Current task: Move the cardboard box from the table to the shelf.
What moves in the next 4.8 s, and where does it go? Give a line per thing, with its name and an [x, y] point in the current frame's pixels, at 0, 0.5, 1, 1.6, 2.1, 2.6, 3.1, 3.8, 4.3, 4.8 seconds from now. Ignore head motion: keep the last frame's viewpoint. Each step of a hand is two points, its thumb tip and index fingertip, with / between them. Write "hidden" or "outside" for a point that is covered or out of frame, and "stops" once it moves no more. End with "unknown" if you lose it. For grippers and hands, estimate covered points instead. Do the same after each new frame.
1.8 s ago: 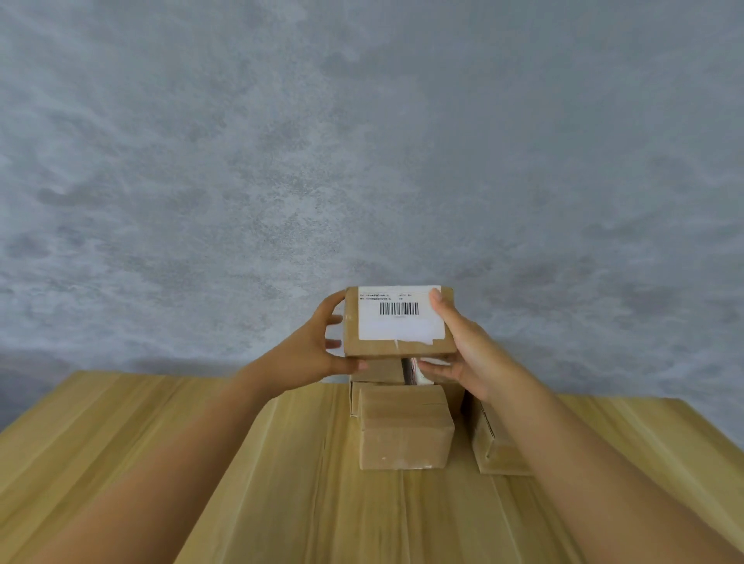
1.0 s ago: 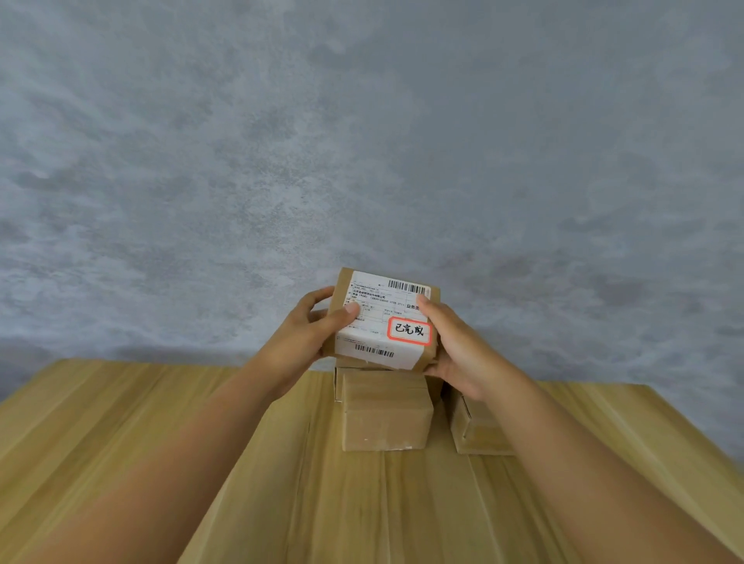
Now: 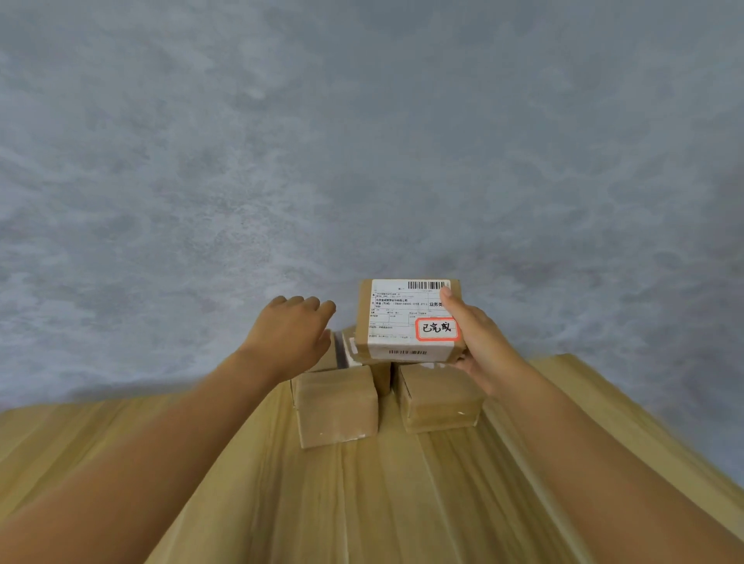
small cardboard box with 已完成 sticker: [409, 321] [509, 439] hidden hidden hidden hidden hidden hidden hidden hidden
left hand: [329, 324]/[329, 307] [393, 403]/[398, 384] outside unknown
right hand: [437, 292]/[431, 302] [572, 405]/[552, 408] unknown

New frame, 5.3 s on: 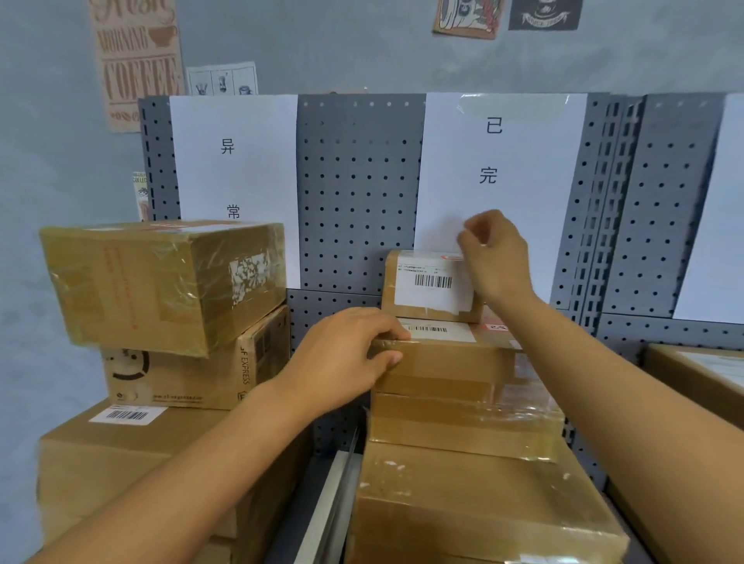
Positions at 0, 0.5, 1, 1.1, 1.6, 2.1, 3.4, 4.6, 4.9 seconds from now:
left hand: [399, 347]/[409, 330] [313, 330]/[305, 327] outside outside unknown
right hand: [466, 230]/[466, 223] [340, 317]/[325, 287] [92, 510]/[46, 471] outside unknown

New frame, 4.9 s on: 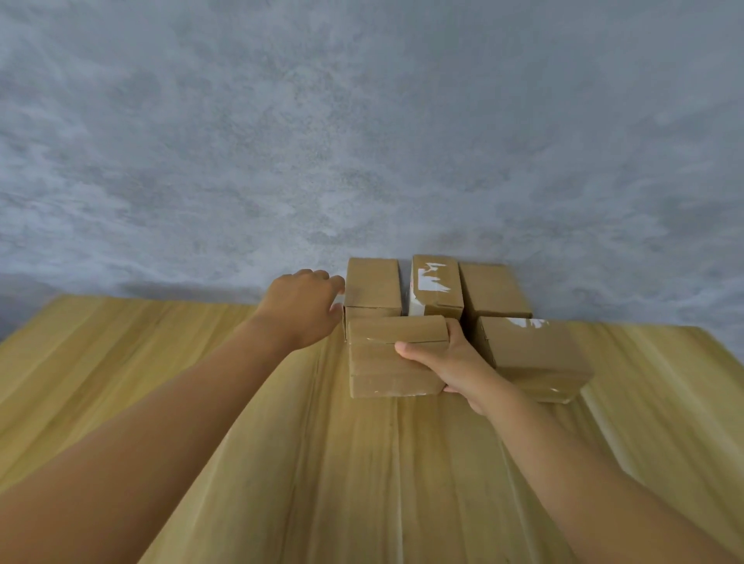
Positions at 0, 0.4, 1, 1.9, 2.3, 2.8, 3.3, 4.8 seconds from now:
small cardboard box with 处理中 sticker: [398, 356] [395, 374] [378, 272] [392, 277] [405, 240] [418, 209] [391, 262] [474, 276]
left hand: [342, 294]/[341, 281] [330, 294]/[332, 281] [340, 222]/[348, 273] [353, 302]/[379, 213] [336, 189]/[360, 219] [374, 184]/[353, 210] [383, 264]/[391, 216] [358, 253]/[365, 235]
right hand: [397, 343]/[425, 321] [390, 359]/[411, 343] [400, 265]/[407, 244] [436, 237]/[399, 280] [423, 236]/[450, 198] [436, 231]/[425, 231] [415, 218]/[412, 223] [521, 247]/[486, 258]

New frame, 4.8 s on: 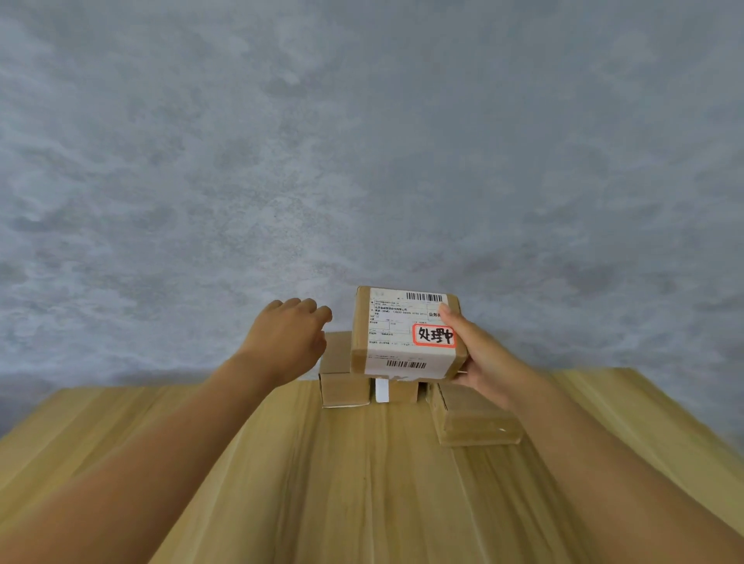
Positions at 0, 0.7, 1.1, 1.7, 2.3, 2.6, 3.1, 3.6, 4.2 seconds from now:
small cardboard box with 处理中 sticker: [408, 334] outside hidden hidden hidden hidden hidden hidden hidden
left hand: [324, 325]/[329, 311] [447, 454]/[458, 427] unknown
right hand: [437, 310]/[419, 320] outside unknown

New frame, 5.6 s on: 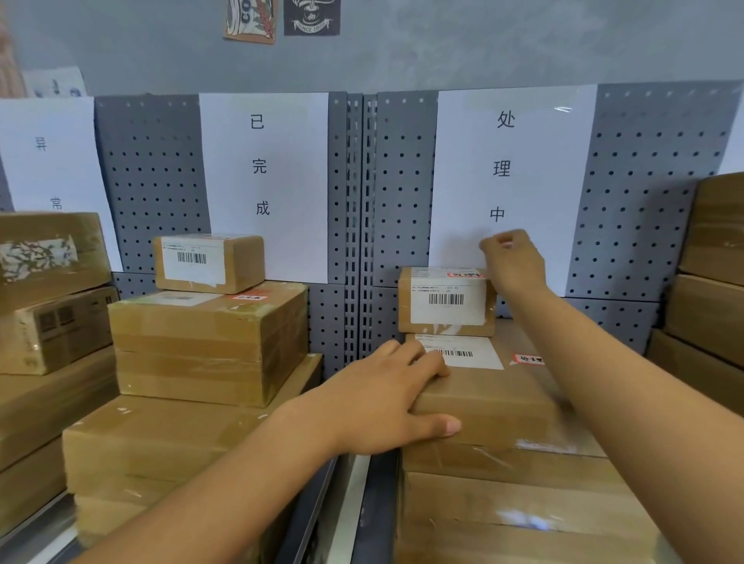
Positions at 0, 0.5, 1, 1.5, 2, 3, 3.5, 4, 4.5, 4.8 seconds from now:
left hand: [459, 421]/[453, 370] [275, 345]/[270, 316] outside unknown
right hand: [488, 239]/[493, 238] [308, 313]/[298, 280] outside unknown

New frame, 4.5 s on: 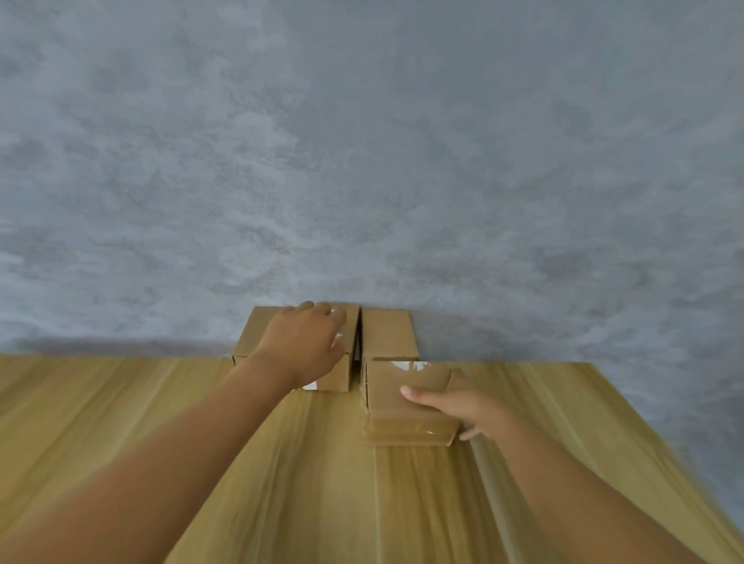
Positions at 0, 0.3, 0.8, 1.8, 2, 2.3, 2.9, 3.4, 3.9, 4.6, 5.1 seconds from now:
taped cardboard box with torn label and 已完成 sticker: [410, 402] [410, 401] [409, 403] [392, 332] [388, 317] [386, 309] [382, 302] [389, 306] [390, 302] [447, 338] [503, 383]
left hand: [342, 328]/[342, 316] [351, 321]/[348, 310] [341, 342]/[342, 324] [373, 322]/[345, 276] [365, 288]/[350, 279] [384, 309]/[349, 250] [343, 266]/[361, 295] [365, 281]/[357, 266] [368, 287]/[358, 283] [327, 347]/[329, 334] [385, 361]/[382, 336]
right hand: [396, 386]/[435, 375] [398, 389]/[432, 379] [408, 403]/[442, 377] [430, 292]/[397, 311] [424, 288]/[402, 301] [435, 282]/[408, 305] [411, 303]/[418, 267] [423, 284]/[409, 285] [430, 281]/[413, 280] [487, 305]/[454, 312] [565, 344]/[515, 342]

